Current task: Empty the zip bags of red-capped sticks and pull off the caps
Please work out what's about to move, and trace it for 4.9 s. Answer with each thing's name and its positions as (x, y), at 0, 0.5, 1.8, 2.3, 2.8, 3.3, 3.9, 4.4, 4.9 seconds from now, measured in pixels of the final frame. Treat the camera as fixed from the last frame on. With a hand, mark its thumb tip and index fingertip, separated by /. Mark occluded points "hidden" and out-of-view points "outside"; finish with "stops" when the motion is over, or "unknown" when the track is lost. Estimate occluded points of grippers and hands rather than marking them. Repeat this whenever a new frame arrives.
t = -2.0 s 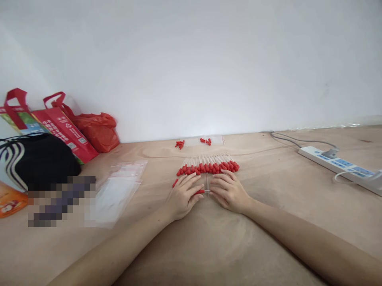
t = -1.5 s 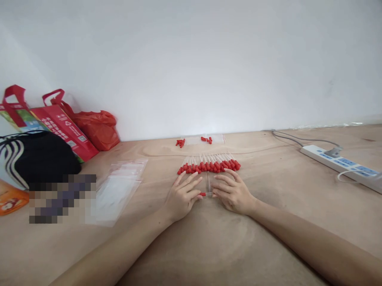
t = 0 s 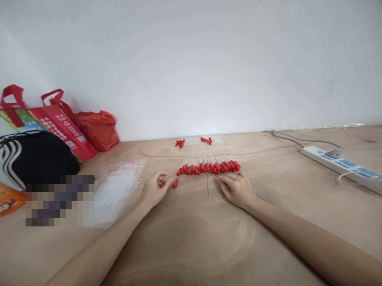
red rubber cap: (163, 181) (172, 185) stops
clear glass stick: (218, 178) (213, 184) stops
red rubber cap: hidden hidden (190, 161) (199, 190) (202, 193) (202, 194) (204, 196) (191, 190) (163, 174)
clear glass stick: hidden hidden (198, 156) (210, 189) (212, 192) (211, 194) (213, 195) (220, 191) (224, 179)
left hand: (173, 180)/(168, 177) (172, 180)/(168, 178) (193, 162)/(194, 160) (197, 194)/(199, 192) (203, 196)/(207, 189) (204, 196)/(205, 194) (202, 196)/(204, 200) (191, 193)/(195, 193) (165, 175)/(162, 171)
right hand: (222, 182)/(216, 179) (209, 195)/(210, 182) (218, 184)/(217, 179) (215, 192)/(210, 182) (215, 194)/(211, 191) (212, 197)/(208, 191) (215, 197)/(213, 196) (222, 192)/(219, 192) (230, 183)/(224, 182)

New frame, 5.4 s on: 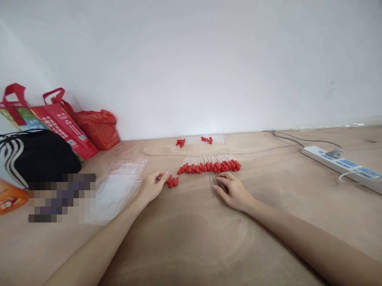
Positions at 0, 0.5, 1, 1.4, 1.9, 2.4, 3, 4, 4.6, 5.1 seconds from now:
red rubber cap: hidden hidden (206, 165) (197, 172) (207, 195) (207, 192) (208, 194) (158, 169) (160, 179) (166, 180)
clear glass stick: hidden hidden hidden (206, 164) (216, 194) (216, 192) (216, 194) (222, 176) (217, 183) (218, 184)
left hand: (169, 174)/(168, 178) (188, 174)/(188, 172) (210, 169)/(209, 168) (192, 177)/(194, 175) (198, 198)/(204, 199) (207, 194)/(210, 188) (204, 195)/(208, 196) (159, 172)/(161, 166) (167, 176)/(166, 178) (172, 180)/(171, 178)
right hand: (216, 187)/(214, 186) (217, 187)/(214, 181) (227, 180)/(224, 181) (226, 183)/(223, 167) (217, 195)/(211, 188) (217, 193)/(211, 188) (217, 195)/(214, 196) (228, 181)/(220, 176) (217, 182)/(213, 187) (209, 190)/(208, 184)

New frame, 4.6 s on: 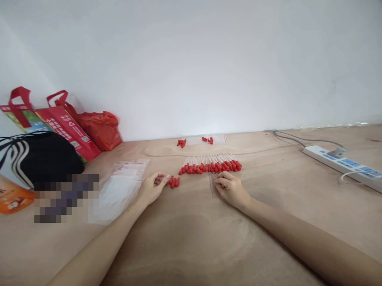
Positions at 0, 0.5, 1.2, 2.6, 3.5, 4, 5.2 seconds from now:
red rubber cap: hidden hidden (219, 167) (217, 195) (255, 165) (249, 168) (249, 174)
clear glass stick: hidden hidden (217, 159) (208, 196) (194, 181) (196, 180) hidden
left hand: (169, 176)/(167, 178) (174, 180)/(172, 178) (212, 200)/(208, 190) (204, 195)/(202, 198) (193, 182)/(193, 188) (192, 186)/(194, 183) (203, 193)/(206, 188)
right hand: (218, 182)/(214, 187) (210, 190)/(209, 184) (218, 166)/(218, 166) (218, 195)/(220, 198) (247, 165)/(248, 167) (242, 166)/(244, 167) (225, 192)/(213, 191)

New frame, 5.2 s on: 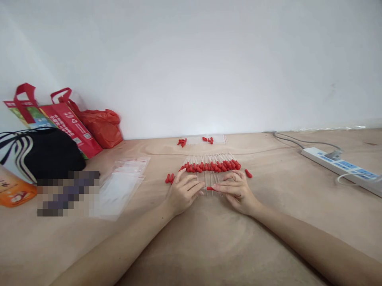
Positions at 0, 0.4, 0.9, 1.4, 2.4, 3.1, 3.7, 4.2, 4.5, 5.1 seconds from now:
red rubber cap: (211, 188) (212, 188) (212, 191) (225, 184) (248, 171) hidden hidden (239, 173) stops
clear glass stick: (204, 188) (205, 188) (204, 191) (196, 185) (204, 181) (207, 183) stops
red rubber cap: hidden hidden hidden hidden hidden (235, 165) (231, 161) (215, 187) (215, 188) (214, 192)
clear glass stick: hidden hidden hidden hidden hidden hidden (224, 155) (205, 188) (208, 189) (206, 193)
left hand: (202, 190)/(206, 186) (205, 189)/(206, 187) (204, 190)/(204, 193) (196, 186)/(197, 189) (199, 189)/(198, 182) (199, 190)/(203, 185) (208, 196)/(208, 181) (202, 188)/(205, 186) (206, 191)/(207, 190) (205, 192)/(205, 194)
right hand: (224, 190)/(212, 189) (214, 189)/(210, 186) (215, 193)/(213, 192) (226, 186)/(224, 188) (245, 169)/(246, 172) (235, 167)/(236, 166) (231, 163)/(230, 161) (220, 190)/(214, 186) (215, 191)/(212, 188) (217, 193)/(216, 194)

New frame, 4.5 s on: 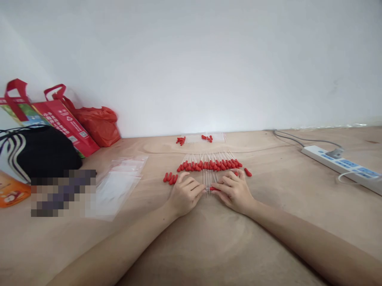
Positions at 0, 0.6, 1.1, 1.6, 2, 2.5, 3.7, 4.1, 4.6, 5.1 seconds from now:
red rubber cap: (213, 188) (211, 192) (236, 171) (248, 171) (248, 173) stops
clear glass stick: (206, 188) (205, 193) (195, 186) (198, 177) (202, 182) stops
red rubber cap: hidden hidden hidden hidden hidden hidden (210, 190) (210, 192) (211, 195) (233, 168)
clear glass stick: hidden hidden hidden hidden hidden hidden (201, 189) (203, 191) (204, 195) (190, 177)
left hand: (204, 190)/(206, 189) (204, 192)/(203, 194) (194, 187)/(197, 187) (190, 182)/(198, 181) (201, 189)/(204, 185) (203, 197)/(203, 181) (203, 191)/(205, 189) (203, 193)/(207, 191) (203, 195)/(208, 194) (188, 183)/(195, 173)
right hand: (214, 191)/(211, 187) (215, 192)/(215, 193) (238, 173)/(234, 171) (244, 170)/(248, 172) (239, 173)/(244, 175) (241, 165)/(242, 163) (217, 191)/(210, 189) (212, 195)/(210, 193) (215, 198)/(215, 199) (236, 172)/(230, 166)

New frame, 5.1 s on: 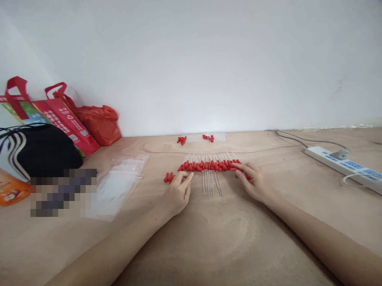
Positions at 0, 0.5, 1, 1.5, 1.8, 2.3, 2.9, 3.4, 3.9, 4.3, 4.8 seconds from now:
red rubber cap: (235, 168) (249, 170) (251, 172) (248, 171) hidden hidden hidden hidden hidden hidden hidden
clear glass stick: (192, 177) (198, 175) (202, 182) stops
red rubber cap: hidden hidden hidden hidden (237, 165) (224, 174) (211, 188) (210, 192) (211, 194) (211, 195) (235, 190)
clear glass stick: hidden hidden hidden hidden (233, 157) (207, 168) (201, 188) (203, 192) (203, 194) (204, 195) (191, 186)
left hand: (189, 183)/(196, 173) (191, 182)/(198, 181) (205, 195)/(205, 179) (199, 189)/(204, 182) (199, 189)/(203, 183) (198, 184)/(200, 169) (203, 188)/(205, 188) (204, 192)/(206, 192) (205, 194)/(207, 193) (205, 194)/(207, 195) (194, 188)/(196, 190)
right hand: (238, 172)/(232, 166) (245, 171)/(247, 172) (242, 172)/(247, 175) (239, 167)/(239, 165) (236, 166)/(234, 165) (230, 177)/(225, 173) (212, 194)/(210, 185) (215, 193)/(213, 193) (217, 196)/(215, 197) (217, 197)/(217, 199) (229, 189)/(230, 193)

